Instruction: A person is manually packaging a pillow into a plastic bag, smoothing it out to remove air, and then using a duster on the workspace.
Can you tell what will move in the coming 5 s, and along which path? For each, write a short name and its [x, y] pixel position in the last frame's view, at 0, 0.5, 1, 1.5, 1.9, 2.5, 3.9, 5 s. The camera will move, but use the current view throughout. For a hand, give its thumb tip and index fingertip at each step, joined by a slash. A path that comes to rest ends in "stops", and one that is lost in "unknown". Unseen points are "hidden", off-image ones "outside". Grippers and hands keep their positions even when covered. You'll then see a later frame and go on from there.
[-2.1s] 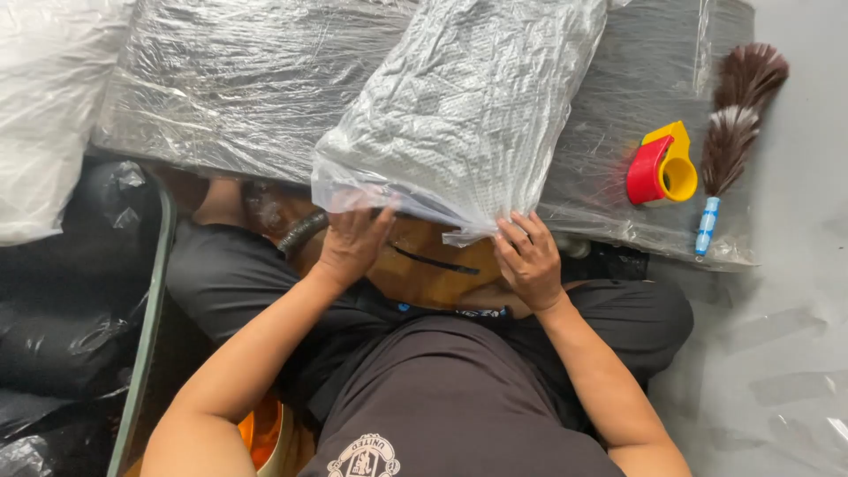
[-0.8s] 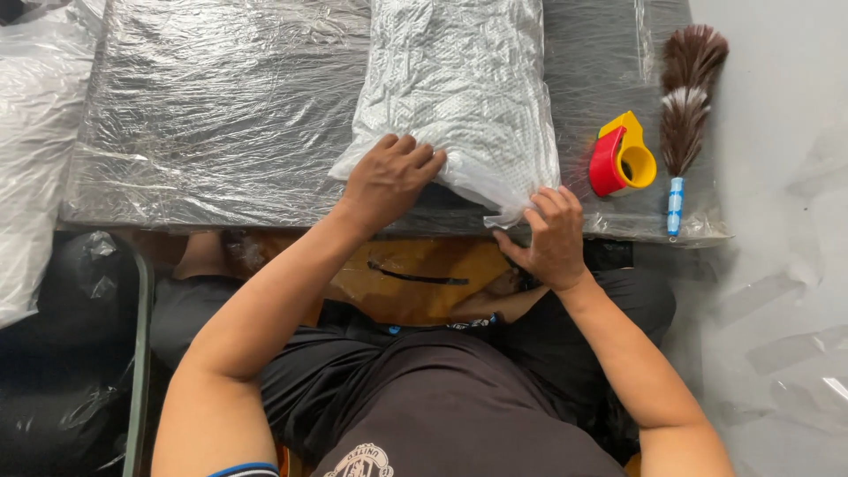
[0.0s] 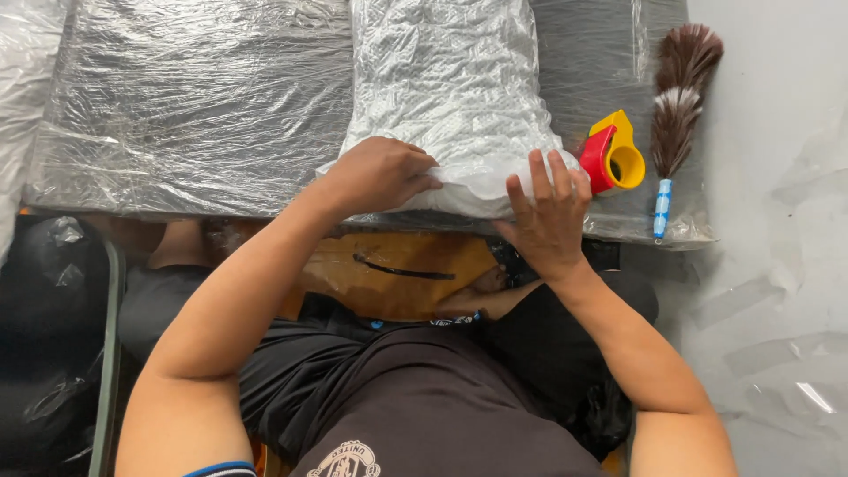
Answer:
white pillow in clear plastic bag: [448, 90] [452, 92] [451, 105] [437, 130] [437, 116] [436, 112] [441, 87] [440, 131]
left hand: [435, 181]/[419, 181] [482, 194]/[466, 191] [467, 216]/[464, 223] [420, 248]/[401, 248] [424, 208]/[400, 205] [436, 228]/[469, 171] [451, 163]/[456, 134] [428, 219]/[444, 155]
right hand: [491, 200]/[510, 174] [502, 215]/[522, 187] [509, 220]/[516, 200] [487, 253]/[470, 225] [479, 237]/[471, 214] [488, 207]/[481, 199] [467, 188]/[472, 113] [492, 227]/[485, 149]

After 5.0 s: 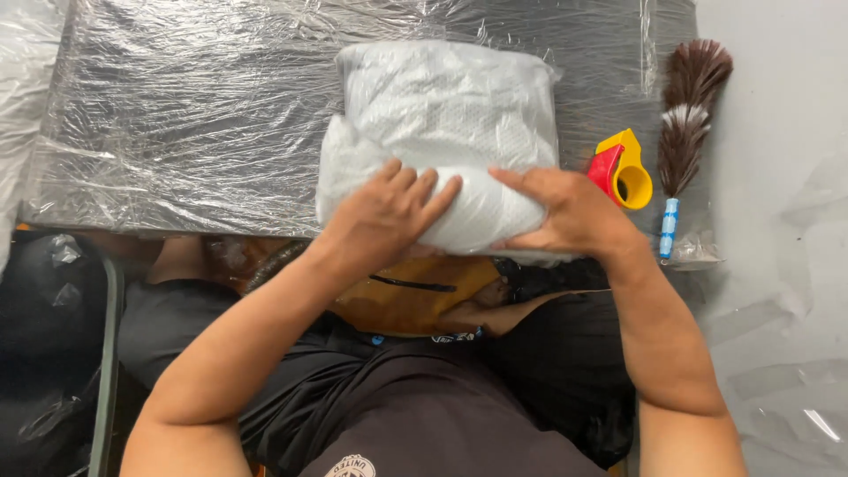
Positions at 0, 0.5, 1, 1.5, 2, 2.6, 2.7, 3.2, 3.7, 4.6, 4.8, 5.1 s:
white pillow in clear plastic bag: [444, 152] [457, 172] [456, 158] [460, 152] [458, 136] [462, 140] [462, 139] [483, 154] [479, 153] [468, 147] stops
left hand: [431, 241]/[449, 177] [441, 236]/[443, 168] [435, 204]/[450, 159] [436, 183]/[438, 135] [455, 137]/[442, 93] [465, 134]/[428, 84] [463, 133]/[430, 83] [460, 135]/[433, 94] [456, 135]/[431, 95] [459, 155]/[424, 114] stops
right hand: [499, 251]/[491, 171] [505, 230]/[495, 175] [475, 262]/[488, 161] [485, 230]/[491, 131] [499, 198]/[489, 114] [493, 193]/[490, 101] [492, 194]/[491, 98] [485, 195]/[491, 97] [483, 196]/[489, 96] [486, 212]/[499, 127] stops

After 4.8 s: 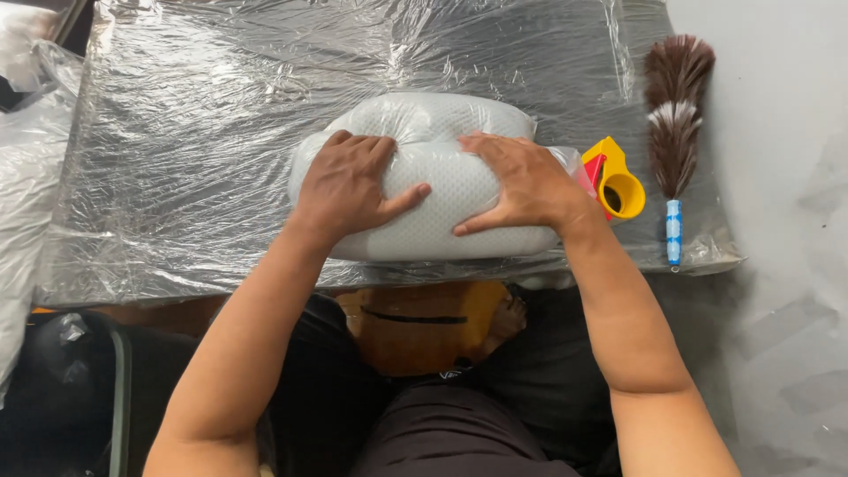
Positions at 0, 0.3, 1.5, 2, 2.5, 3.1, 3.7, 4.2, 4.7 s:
white pillow in clear plastic bag: [427, 179] [429, 178] [431, 133] [434, 135] [433, 134] [434, 134] [431, 136] [420, 188] [428, 214]
left hand: [421, 190]/[386, 158] [424, 190]/[387, 159] [401, 64]/[390, 67] [401, 51]/[397, 72] [403, 53]/[396, 73] [400, 52]/[394, 74] [406, 62]/[388, 71] [424, 223]/[395, 163] [434, 293]/[392, 198]
right hand: [463, 239]/[466, 157] [461, 241]/[466, 155] [444, 39]/[447, 57] [452, 43]/[468, 60] [450, 45]/[465, 61] [448, 44]/[463, 58] [450, 52]/[464, 67] [455, 206]/[466, 163] [459, 268]/[474, 211]

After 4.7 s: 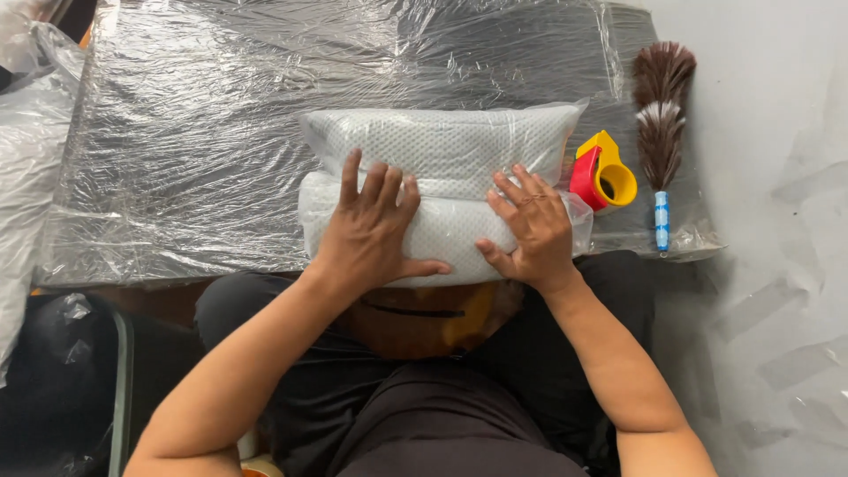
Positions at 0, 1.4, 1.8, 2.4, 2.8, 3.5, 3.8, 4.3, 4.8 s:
white pillow in clear plastic bag: [444, 195] [440, 193] [441, 194] [432, 195] [448, 207] [427, 126] [408, 119] [404, 125] [404, 131]
left hand: [448, 272]/[410, 179] [445, 261]/[433, 162] [444, 264]/[432, 162] [442, 277]/[427, 142] [380, 263]/[329, 182] [303, 170]/[307, 132] [314, 196]/[296, 156] [307, 202]/[291, 167] [310, 202]/[295, 174]
right hand: [473, 247]/[487, 194] [448, 145]/[474, 139] [448, 145]/[475, 138] [510, 119]/[522, 65] [596, 198]/[580, 191] [574, 141]/[560, 106] [537, 172]/[529, 161] [529, 181]/[526, 164] [525, 189]/[528, 170]

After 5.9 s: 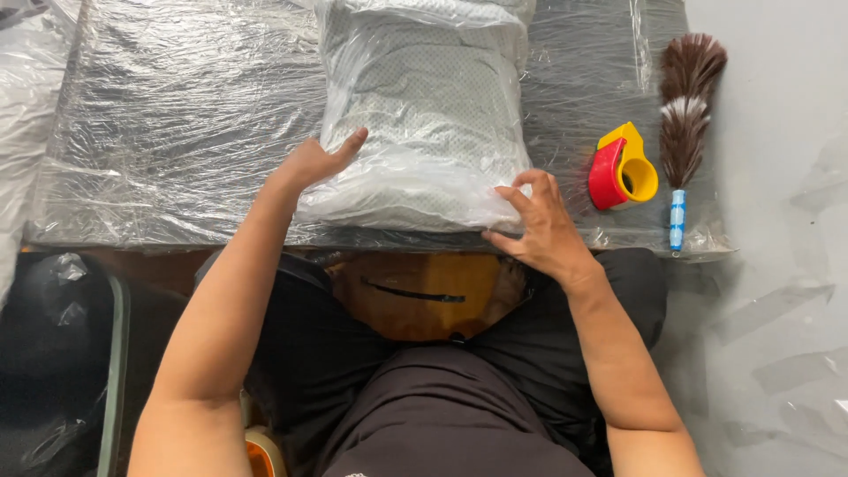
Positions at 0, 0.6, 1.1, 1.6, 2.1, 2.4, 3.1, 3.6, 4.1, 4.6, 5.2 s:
white pillow in clear plastic bag: [421, 109] [422, 68] [423, 94] [422, 93] [420, 93] [420, 94] [420, 95] [420, 100] [420, 112] [423, 112] [428, 107]
left hand: [375, 135]/[329, 155] [354, 87]/[320, 74] [407, 217]/[420, 173] [411, 217]/[422, 174] [413, 220]/[422, 172] [415, 221]/[422, 173] [416, 223]/[421, 174] [413, 203]/[432, 180] [450, 251]/[449, 212] [504, 225]/[502, 222] [510, 243]/[505, 237]
right hand: [487, 238]/[497, 197] [484, 187]/[480, 153] [497, 218]/[482, 197] [495, 216]/[480, 198] [492, 217]/[478, 198] [492, 216]/[478, 198] [493, 218]/[478, 198] [509, 218]/[500, 197] [518, 235]/[519, 215] [501, 240]/[514, 211] [505, 210]/[516, 211]

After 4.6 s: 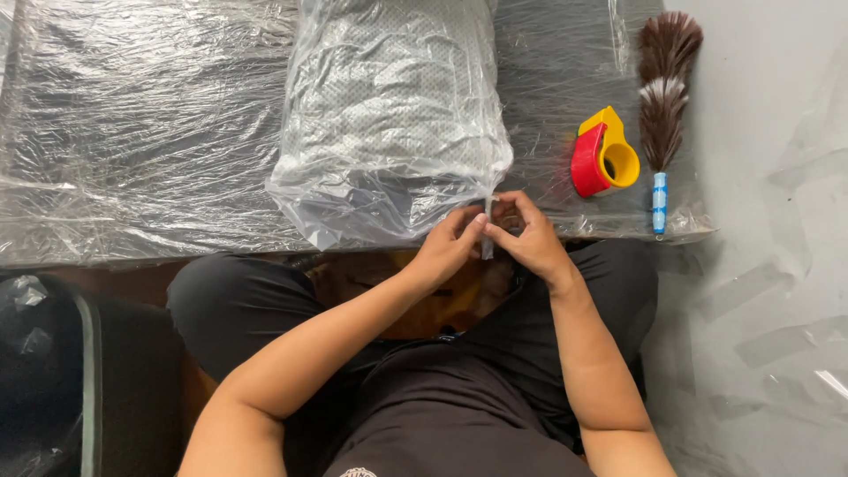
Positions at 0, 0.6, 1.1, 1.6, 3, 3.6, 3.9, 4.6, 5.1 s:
left hand: [485, 217]/[482, 212] [491, 233]/[486, 227] [491, 239]/[482, 243] [487, 217]/[494, 210] [477, 212]/[484, 232] [490, 227]/[483, 229] [486, 229]/[478, 226] [486, 242]/[481, 215] [476, 220]/[482, 217]
right hand: [481, 231]/[495, 200] [485, 201]/[496, 201] [478, 217]/[485, 221] [486, 217]/[490, 209] [489, 220]/[491, 214] [509, 219]/[516, 217] [507, 224]/[514, 223] [480, 228]/[473, 227] [481, 220]/[485, 217]

